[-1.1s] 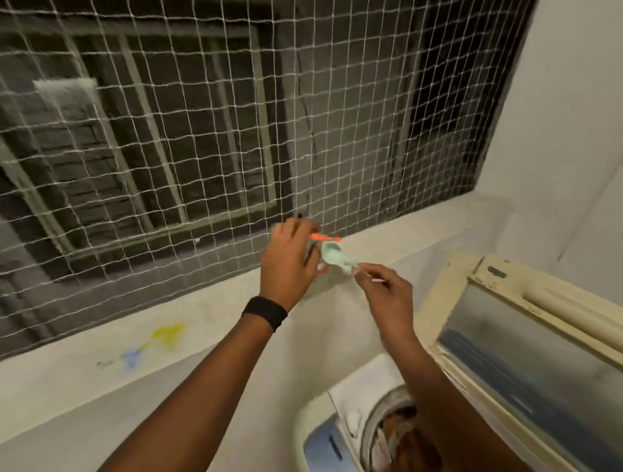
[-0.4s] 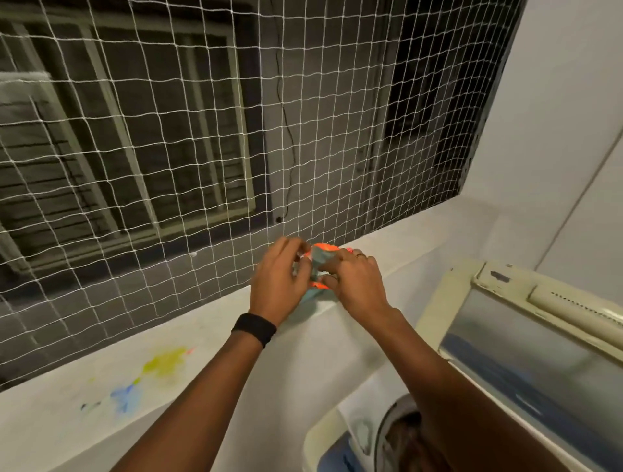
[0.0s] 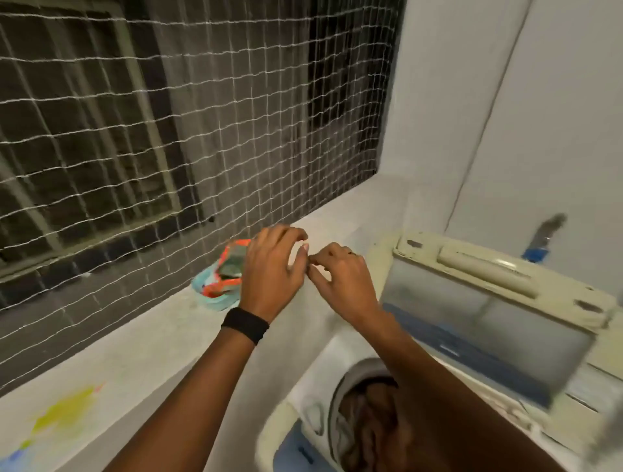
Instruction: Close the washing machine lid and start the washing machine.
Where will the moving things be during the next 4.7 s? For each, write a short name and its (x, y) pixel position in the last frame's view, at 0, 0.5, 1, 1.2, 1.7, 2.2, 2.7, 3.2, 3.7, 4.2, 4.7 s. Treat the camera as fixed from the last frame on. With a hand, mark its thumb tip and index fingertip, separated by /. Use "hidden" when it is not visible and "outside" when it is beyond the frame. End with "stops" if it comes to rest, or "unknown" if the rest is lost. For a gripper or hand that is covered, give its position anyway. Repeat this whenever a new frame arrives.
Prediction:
folding washing machine lid with window: (487, 316) (487, 316) (479, 315) (472, 328) (423, 409) (416, 429) stops
left hand: (302, 246)/(303, 241) (459, 268)/(464, 247) (478, 269)/(479, 244) (472, 271)/(466, 268) (415, 440)/(389, 421) outside outside outside/(365, 470) outside/(353, 468) stops
right hand: (309, 265)/(309, 263) (486, 280)/(498, 256) (499, 283)/(522, 266) (487, 304)/(515, 289) outside/(440, 471) outside outside outside outside outside outside

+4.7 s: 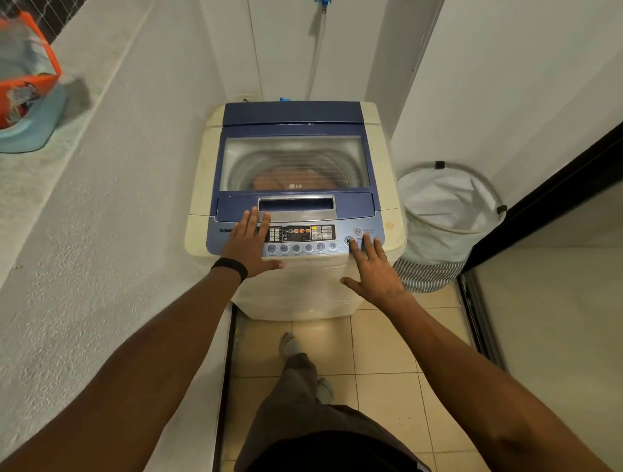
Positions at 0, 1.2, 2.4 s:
right hand: (341, 277)/(354, 236) (338, 279)/(336, 242) (326, 262)/(332, 244)

